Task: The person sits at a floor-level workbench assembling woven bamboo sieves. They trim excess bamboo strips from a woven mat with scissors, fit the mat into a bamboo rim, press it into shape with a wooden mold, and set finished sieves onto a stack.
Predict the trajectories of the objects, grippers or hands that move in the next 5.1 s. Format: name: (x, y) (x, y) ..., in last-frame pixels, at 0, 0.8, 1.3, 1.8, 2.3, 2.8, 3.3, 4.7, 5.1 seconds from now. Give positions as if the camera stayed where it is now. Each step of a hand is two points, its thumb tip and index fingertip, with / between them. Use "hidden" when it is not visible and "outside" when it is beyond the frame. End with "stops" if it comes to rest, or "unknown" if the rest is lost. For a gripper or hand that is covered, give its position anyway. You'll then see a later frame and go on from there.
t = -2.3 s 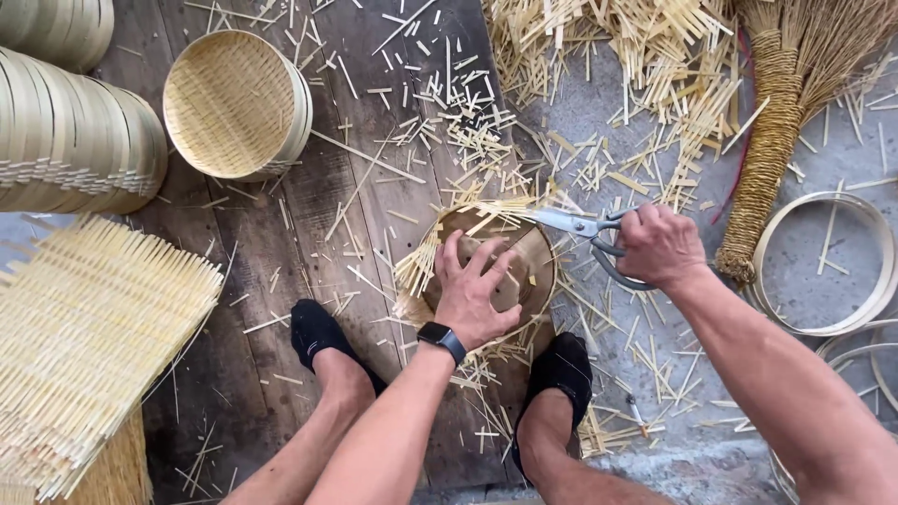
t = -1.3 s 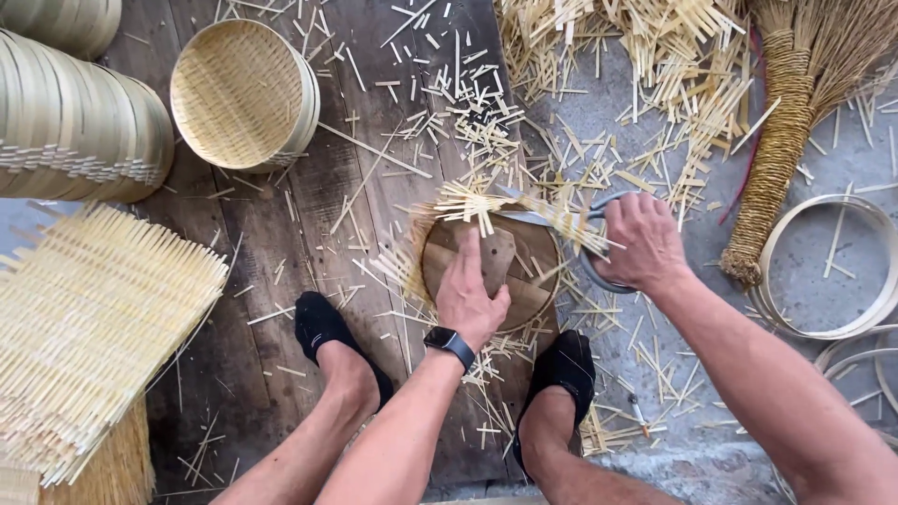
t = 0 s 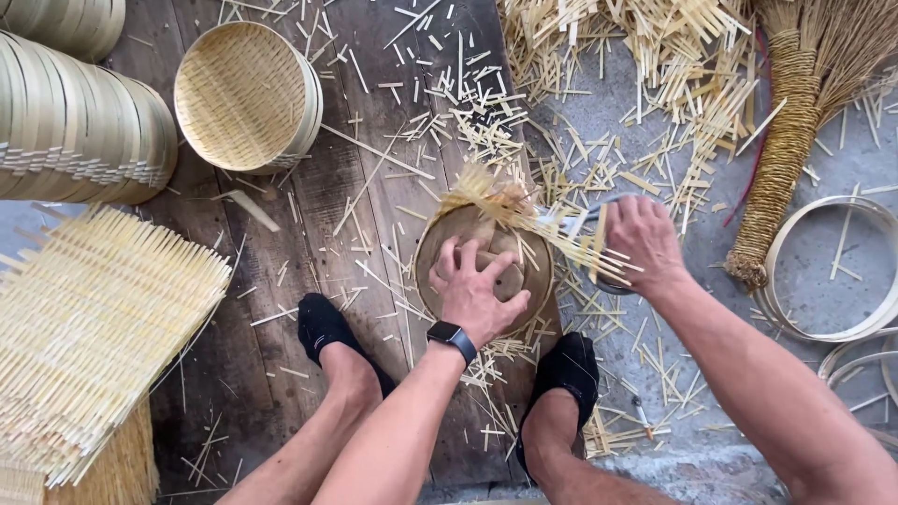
large metal scissors: (586, 227) (591, 228) (583, 225) (581, 237) (651, 193) (660, 200) stops
round wooden mold with handle: (485, 272) (481, 276) (487, 282) (484, 278) (487, 277) (518, 289) (508, 304) (516, 280) (653, 261)
round woven bamboo sieve: (485, 272) (481, 275) (488, 281) (485, 279) (487, 279) (512, 289) (503, 299) (501, 265) (458, 247)
left hand: (526, 303)/(514, 264) (514, 314)/(505, 305) (511, 305)/(507, 236) (495, 307)/(524, 262) (438, 217)/(436, 229) (509, 220)/(494, 221) (446, 282)/(437, 272) (447, 264)/(450, 242) (417, 235)/(386, 222)
right hand: (612, 228)/(623, 211) (620, 234)/(633, 228) (606, 249)/(637, 225) (618, 243)/(626, 242) (623, 246)/(659, 212) (557, 256)/(565, 252) (565, 287)/(564, 290) (520, 315)/(526, 258) (641, 275)/(682, 232)

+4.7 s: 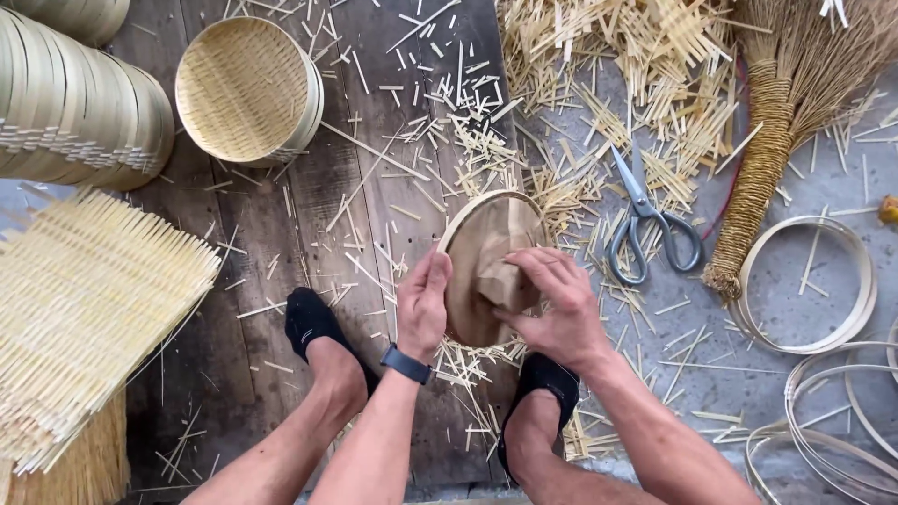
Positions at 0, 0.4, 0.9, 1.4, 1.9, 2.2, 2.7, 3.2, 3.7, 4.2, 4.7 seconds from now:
round wooden mold with handle: (495, 269) (621, 253) (620, 318) (618, 306) (616, 302) (612, 306) (408, 345) (433, 315) (343, 397) hidden hidden
round woven bamboo sieve: (485, 264) (448, 251) (461, 230) (201, 74) (228, 92) (223, 95) (231, 85) stops
woven bamboo mat: (93, 311) (93, 311) (93, 311) (93, 311) (93, 311) (93, 311) (93, 311) (66, 323) (276, 214) (465, 284) (461, 273)
left hand: (434, 263)/(438, 243) (406, 236)/(378, 223) (427, 311)/(445, 284) (233, 159)/(240, 141) (251, 173)/(260, 154) (246, 178)/(255, 158) (404, 269)/(413, 272) (97, 389)/(72, 374) (194, 417)/(198, 392) (382, 296)/(321, 273) (397, 289)/(390, 276)
right hand: (503, 314)/(510, 257) (621, 282)/(659, 241) (609, 322)/(636, 276) (617, 314)/(643, 279) (618, 315)/(644, 278) (615, 314)/(646, 277) (544, 287)/(527, 291) (533, 321)/(527, 324) (560, 302)/(519, 301) (515, 302)/(517, 283) (590, 269)/(608, 253)

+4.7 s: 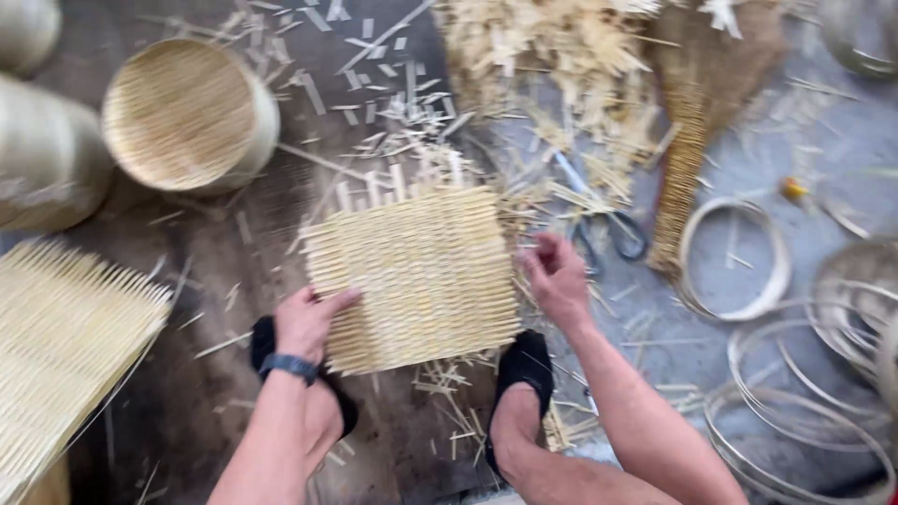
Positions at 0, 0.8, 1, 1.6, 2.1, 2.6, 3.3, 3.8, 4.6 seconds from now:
thin bamboo hoop: hidden (580, 177) (479, 181) (420, 227) (441, 286) (428, 263) (416, 271) (397, 254) (417, 271)
left hand: (354, 293)/(346, 283) (435, 236)/(444, 238) (360, 236)/(392, 218) (392, 313)/(341, 263) (336, 249)/(352, 270) (312, 250)/(324, 282) (316, 271)/(334, 305) (309, 272)/(331, 279) (349, 284)/(343, 275)
right hand: (528, 254)/(542, 239) (681, 236)/(666, 232) (602, 221)/(583, 223) (526, 147)/(506, 185) (508, 183)/(542, 226) (525, 183)/(537, 230) (525, 192)/(485, 219) (492, 215)/(474, 238) (473, 251)/(478, 235)

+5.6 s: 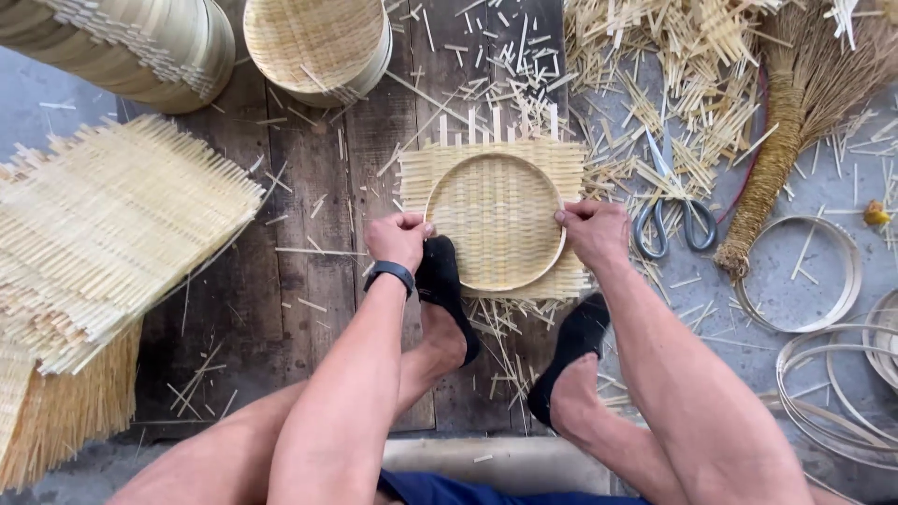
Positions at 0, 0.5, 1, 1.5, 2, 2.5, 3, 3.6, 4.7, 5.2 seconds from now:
large metal scissors: (669, 189) (669, 189) (669, 189) (669, 189) (669, 189) (669, 189) (669, 189) (652, 217) (587, 223) (591, 228)
round wooden mold with handle: hidden hidden hidden hidden hidden hidden hidden (502, 204) (521, 214) (519, 210)
woven bamboo mat: (494, 219) (480, 216) (487, 173) (486, 167) (503, 209) (497, 192) (505, 207) (562, 169) (588, 178) (587, 173)
thin bamboo hoop: (494, 222) (484, 234) (493, 223) (486, 222) (494, 243) (490, 233) (486, 219) hidden hidden hidden
left hand: (428, 221)/(421, 214) (420, 212)/(410, 198) (481, 155)/(483, 148) (479, 163)/(483, 157) (491, 155)/(483, 164) (449, 170)/(443, 191) (480, 203)/(457, 184) (507, 243)/(483, 190) (537, 235)/(518, 177) (537, 233)/(522, 172)
right hand: (559, 211)/(570, 203) (530, 229)/(549, 199) (450, 288)/(447, 239) (487, 208)/(484, 185) (523, 168)/(520, 180) (534, 166)/(532, 192) (650, 138)/(642, 154) (643, 258)/(678, 239) (595, 247)/(631, 227) (609, 246)/(634, 237)

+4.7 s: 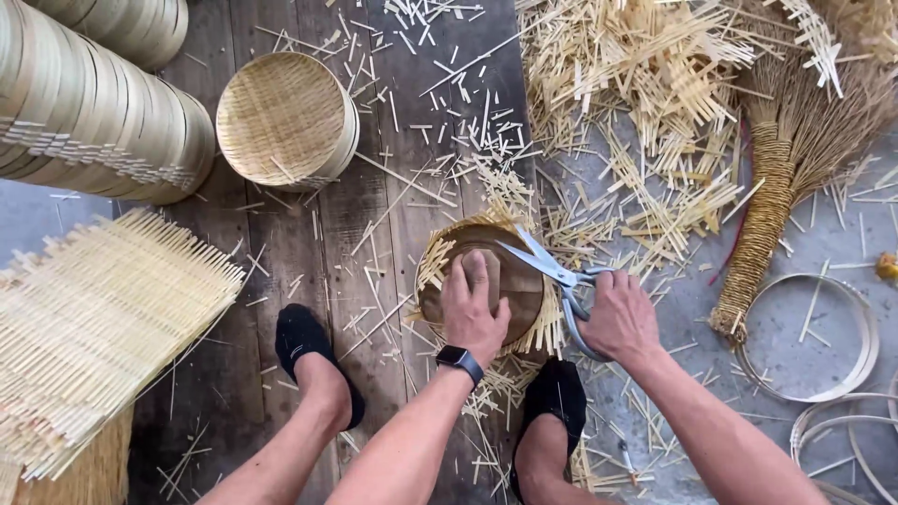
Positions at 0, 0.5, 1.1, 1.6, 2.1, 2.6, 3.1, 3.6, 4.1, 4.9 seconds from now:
large metal scissors: (565, 278) (575, 279) (578, 262) (567, 261) (565, 262) (561, 260) (564, 259) (559, 259) (575, 270) (565, 262)
woven bamboo mat: (487, 285) (485, 281) (485, 289) (482, 303) (466, 288) (479, 291) (479, 292) (479, 288) (480, 298) (478, 296)
left hand: (505, 301)/(475, 249) (505, 298)/(476, 244) (498, 313)/(493, 252) (485, 320)/(494, 253) (508, 310)/(494, 271) (517, 328)/(505, 292) (501, 341)/(506, 307) (500, 312)/(460, 255) (484, 322)/(479, 252) (494, 330)/(506, 282)
right hand: (569, 307)/(607, 282) (589, 301)/(616, 290) (595, 275)/(617, 268) (577, 275)/(607, 260) (567, 286)/(603, 264) (572, 275)/(603, 261) (592, 272)/(604, 265) (585, 282)/(596, 267) (598, 281)/(612, 272) (592, 271)/(608, 265)

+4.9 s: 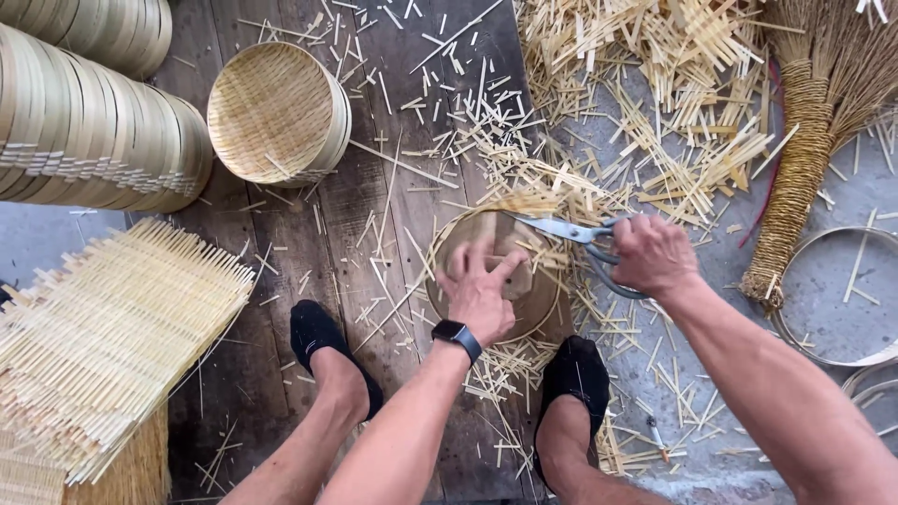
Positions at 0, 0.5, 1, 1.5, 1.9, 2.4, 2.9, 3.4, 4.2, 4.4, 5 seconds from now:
large metal scissors: (586, 236) (599, 246) (596, 246) (664, 223) stops
round wooden mold with handle: (495, 275) (495, 279) (495, 280) (507, 292) (512, 297) (518, 294) (512, 282) (528, 283) (651, 291) (656, 289) (518, 298)
woven bamboo mat: (495, 275) (495, 279) (495, 280) (507, 292) (512, 297) (518, 294) (512, 282) (519, 269) (476, 272) (476, 266) (280, 102)
left hand: (512, 308)/(524, 259) (522, 319)/(526, 285) (520, 329)/(518, 308) (495, 214)/(487, 216) (523, 223)/(510, 226) (458, 279)/(450, 278) (485, 328)/(491, 326) (488, 327)/(472, 291) (409, 257)/(419, 264) (522, 283)/(490, 253) (307, 198)/(323, 176)
right hand: (616, 244)/(634, 237) (619, 257)/(640, 252) (627, 262)/(640, 260) (579, 275)/(590, 257) (565, 272)/(571, 272) (581, 302)/(575, 305) (558, 319)/(549, 320) (554, 306)/(585, 274) (703, 310)/(664, 279) (706, 310)/(666, 280) (559, 326)/(551, 294)

